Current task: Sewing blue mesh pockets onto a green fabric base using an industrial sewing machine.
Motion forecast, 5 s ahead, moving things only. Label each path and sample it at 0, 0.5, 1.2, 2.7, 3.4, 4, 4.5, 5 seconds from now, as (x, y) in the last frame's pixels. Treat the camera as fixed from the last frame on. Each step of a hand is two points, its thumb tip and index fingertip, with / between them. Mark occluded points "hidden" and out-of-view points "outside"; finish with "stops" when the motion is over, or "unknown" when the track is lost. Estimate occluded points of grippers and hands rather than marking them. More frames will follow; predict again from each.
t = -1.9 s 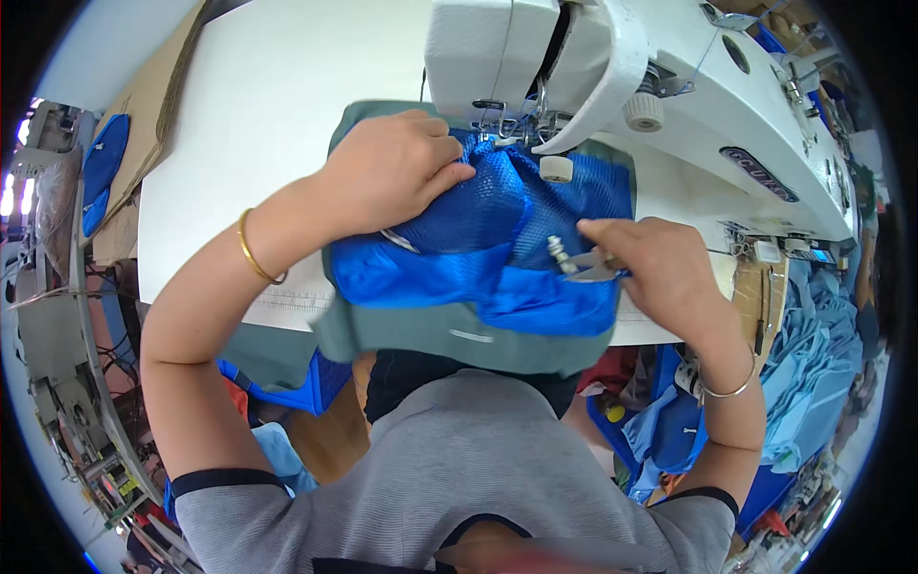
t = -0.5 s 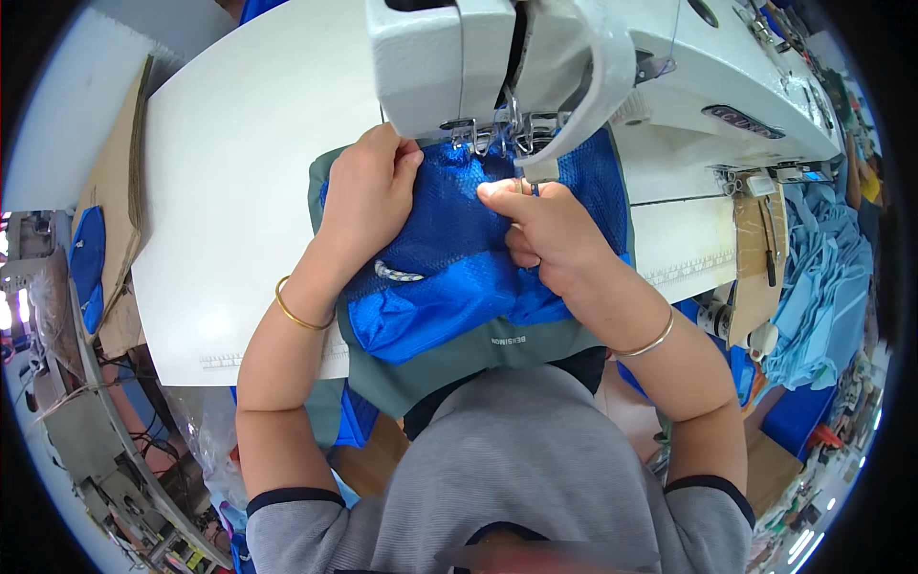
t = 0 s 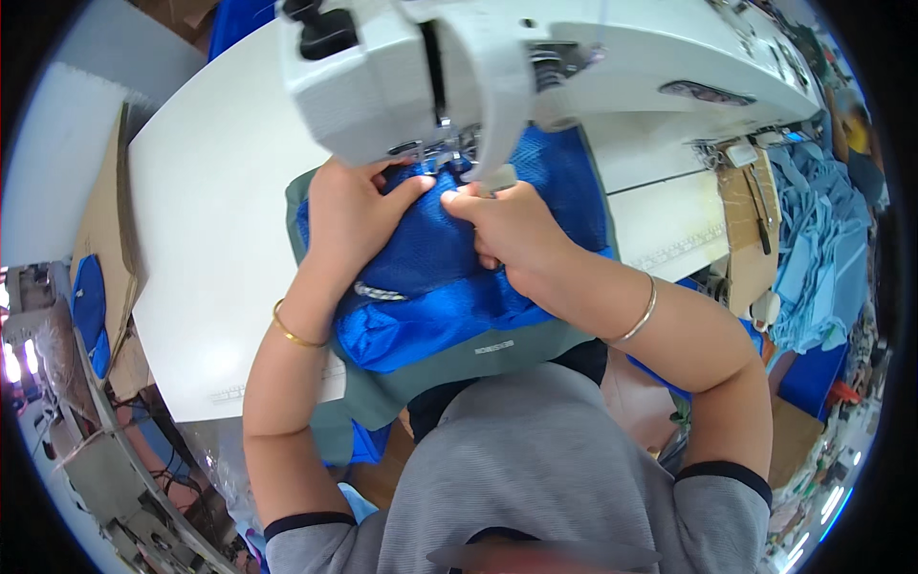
small metal scissors with blue handles: (483, 189) (489, 183) (479, 191) (493, 264) (534, 355) (522, 280) (495, 272) (487, 279)
left hand: (418, 188)/(403, 169) (408, 171)/(405, 165) (404, 193)/(417, 178) (428, 212)/(428, 177) (449, 332)/(469, 300) (431, 330)/(445, 314) (439, 283)/(442, 255) (439, 288)/(450, 236)
right hand: (440, 197)/(458, 218) (439, 202)/(440, 203) (431, 205)/(435, 200) (493, 251)/(466, 207) (533, 318)/(523, 287) (486, 283)/(476, 276) (453, 280)/(462, 294) (461, 285)/(466, 294)

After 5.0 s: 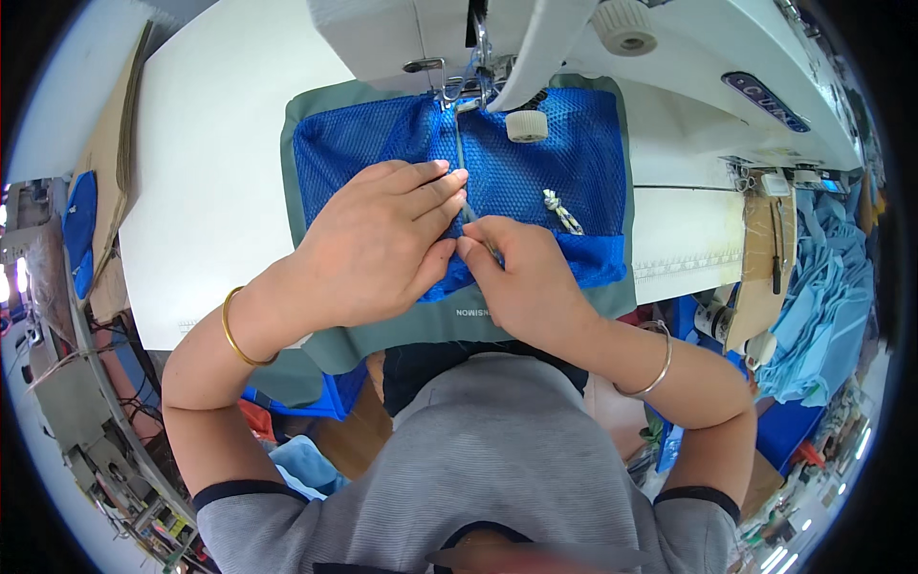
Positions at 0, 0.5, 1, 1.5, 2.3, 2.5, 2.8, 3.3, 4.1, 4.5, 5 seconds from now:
green fabric panel with blue mesh pockets: (463, 201) (467, 205) (466, 194) (461, 177) (462, 159) (462, 152) (462, 155) (460, 154) (461, 146) (456, 136) (457, 122)
small metal scissors with blue handles: (491, 247) (509, 336) (484, 304) (489, 294) (506, 280) (555, 246) (516, 207) (499, 205) (511, 275) (515, 251) (519, 196)
left hand: (437, 246)/(459, 192) (434, 253)/(462, 196) (436, 255)/(460, 195) (438, 236)/(454, 180) (435, 253)/(458, 219) (433, 247)/(452, 221) (436, 246)/(441, 222) (438, 243)/(456, 202) (429, 246)/(458, 210) (433, 223)/(455, 191) (431, 183)/(446, 154)
right hand: (461, 248)/(465, 258) (513, 301)/(512, 272) (502, 285)/(483, 241) (505, 272)/(481, 225) (508, 253)/(492, 214) (503, 238)/(495, 212) (463, 211)/(463, 217) (463, 209)/(460, 233) (514, 248)/(499, 201) (518, 227)/(495, 182) (529, 188)/(488, 146)

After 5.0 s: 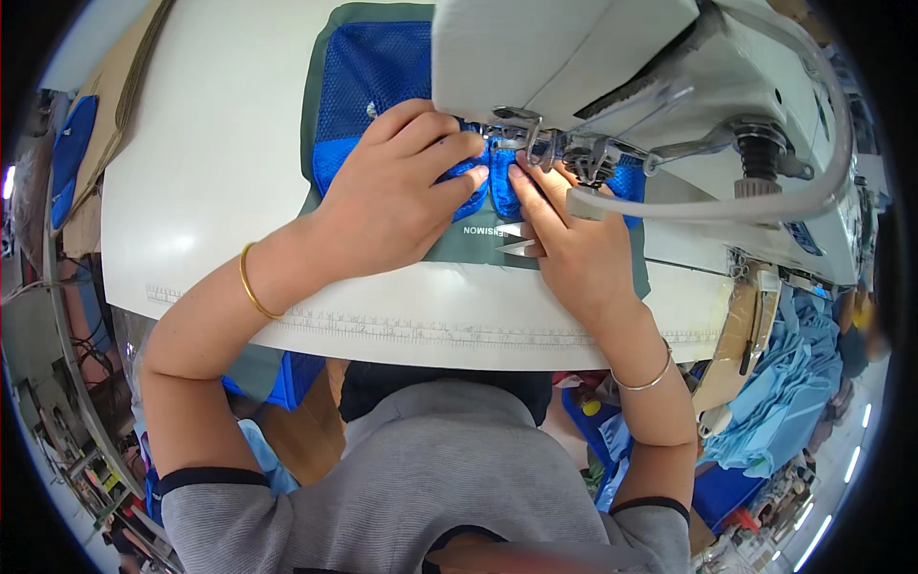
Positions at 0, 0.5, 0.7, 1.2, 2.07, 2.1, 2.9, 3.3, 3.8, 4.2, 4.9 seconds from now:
green fabric panel with blue mesh pockets: (488, 151) (481, 144) (479, 143) (473, 135) (483, 196) (483, 197) (485, 193) (479, 157) (475, 145) (484, 145) (474, 157)
small metal scissors with blue handles: (528, 240) (509, 229) (506, 220) (508, 216) (497, 190) (495, 189) hidden hidden (496, 173) (509, 172) (508, 225)
left hand: (446, 209)/(470, 183) (447, 203)/(466, 184) (447, 197)/(468, 177) (450, 178)/(473, 161) (430, 191)/(453, 171) (430, 193)/(454, 174) (440, 196)/(467, 190) (447, 197)/(458, 188) (455, 192)/(463, 192) (453, 189)/(463, 183) (442, 184)/(464, 170)
right hand: (538, 233)/(512, 183) (525, 216)/(492, 173) (522, 210)/(492, 165) (520, 197)/(496, 155) (538, 204)/(533, 184) (539, 203)/(533, 186) (522, 206)/(522, 197) (520, 193)/(526, 195) (509, 188)/(525, 198) (525, 189)/(536, 191) (518, 211)/(516, 185)

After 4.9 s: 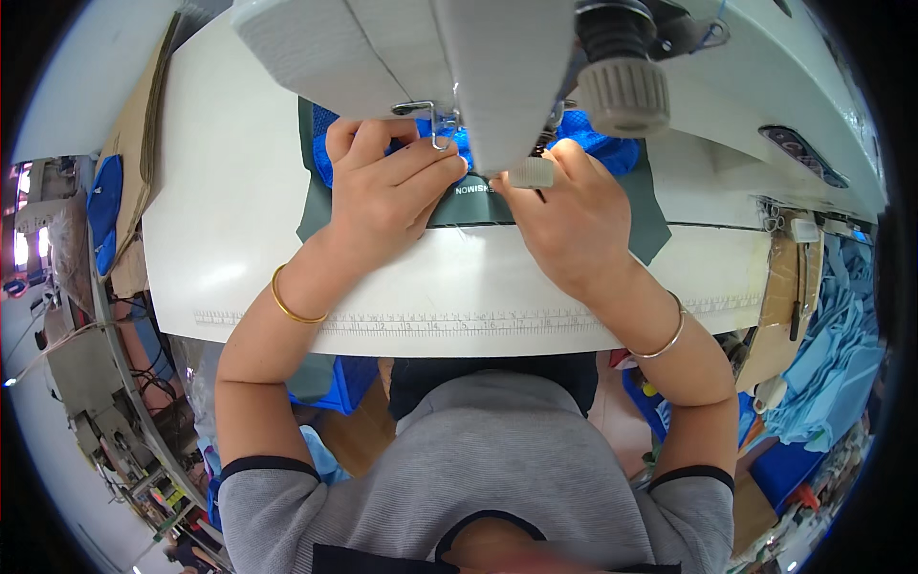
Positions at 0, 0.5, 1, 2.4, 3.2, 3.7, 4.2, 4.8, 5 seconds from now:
green fabric panel with blue mesh pockets: (462, 149) (467, 191) (459, 150) (468, 151) (475, 150) (475, 132) (464, 135) (449, 155) (453, 173)
small metal scissors with blue handles: (509, 209) (513, 249) (510, 261) hidden hidden (493, 160) (485, 169) (472, 165) (469, 166)
left hand: (439, 180)/(454, 164) (442, 186)/(455, 173) (450, 185)/(459, 171) (435, 156)/(443, 149) (429, 173)/(457, 159) (441, 163)/(453, 150) (409, 166)/(418, 150) (415, 175)/(421, 155) (425, 170)/(428, 149)
right hand: (518, 194)/(508, 169) (502, 220)/(503, 191) (497, 233)/(487, 210) (517, 176)/(525, 179) (512, 170)/(518, 176) (514, 174)/(519, 151) (487, 187)/(512, 179) (506, 176)/(502, 170) (509, 181)/(501, 163)

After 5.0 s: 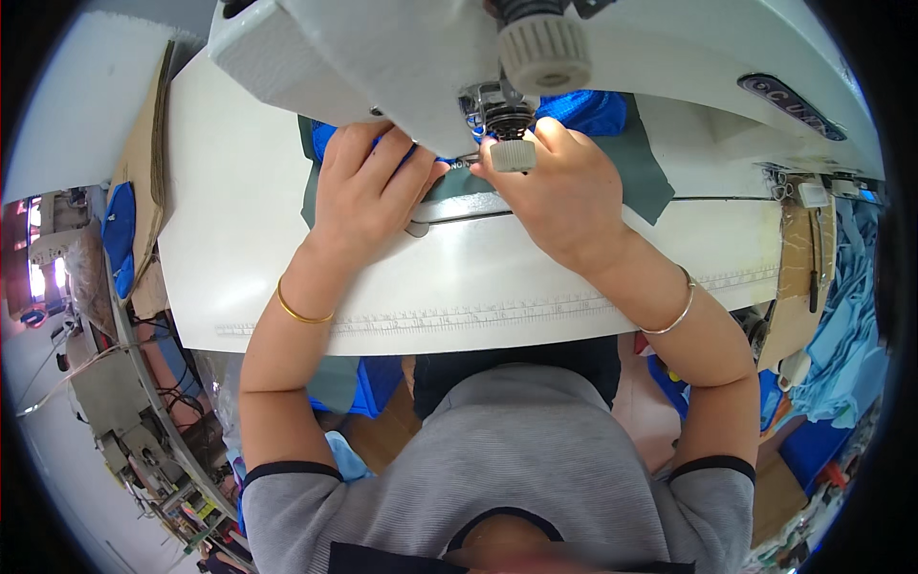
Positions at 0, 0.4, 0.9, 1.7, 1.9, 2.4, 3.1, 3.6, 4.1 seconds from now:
green fabric panel with blue mesh pockets: (453, 169) (452, 167) (455, 155) (459, 130) (455, 123) (453, 120) (451, 122) (427, 111) (424, 104)
small metal scissors with blue handles: (468, 161) (466, 160) (466, 150) (491, 145) (486, 143) (492, 135) (514, 218) (518, 211) (520, 211)
left hand: (426, 169)/(426, 148) (411, 174)/(419, 152) (437, 170)/(439, 160) (440, 181)/(444, 183) (445, 182)/(445, 184) (451, 176)/(448, 173) (440, 170)/(454, 164) (442, 157)/(455, 154) (450, 157)/(459, 148)
right hand: (509, 172)/(499, 155) (480, 172)/(482, 154) (500, 165)/(512, 175) (511, 154)/(519, 159) (498, 156)/(511, 149) (502, 146)/(531, 145) (484, 257)/(487, 164) (488, 244)/(484, 156) (491, 239)/(487, 153)

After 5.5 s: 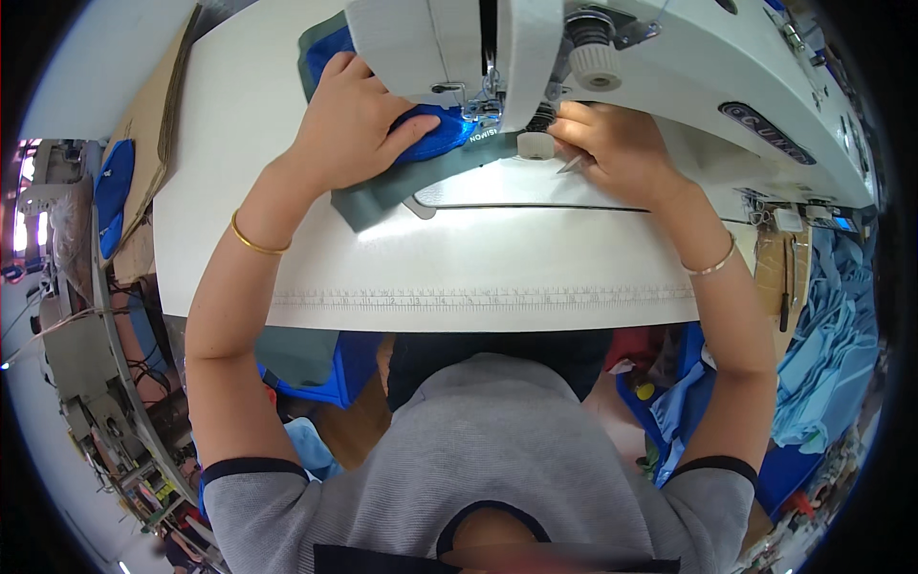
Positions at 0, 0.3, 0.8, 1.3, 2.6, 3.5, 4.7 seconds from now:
green fabric panel with blue mesh pockets: (448, 122) (437, 128) (413, 166) (408, 169) (395, 157) (386, 153) (382, 147)
small metal scissors with blue handles: (571, 164) (562, 176) (552, 114) hidden (506, 170) (459, 296) (469, 286)
left hand: (427, 122)/(415, 107) (422, 92)/(427, 77) (427, 137)/(403, 124) (435, 127)/(431, 110) (467, 172)/(467, 144) (449, 173)/(465, 146) (458, 163)/(467, 135)
right hand: (560, 144)/(532, 122) (553, 156)/(542, 117) (569, 119)/(556, 102) (520, 197)/(501, 170) (471, 173)/(475, 198) (468, 263)/(452, 225) (473, 251)/(456, 220)

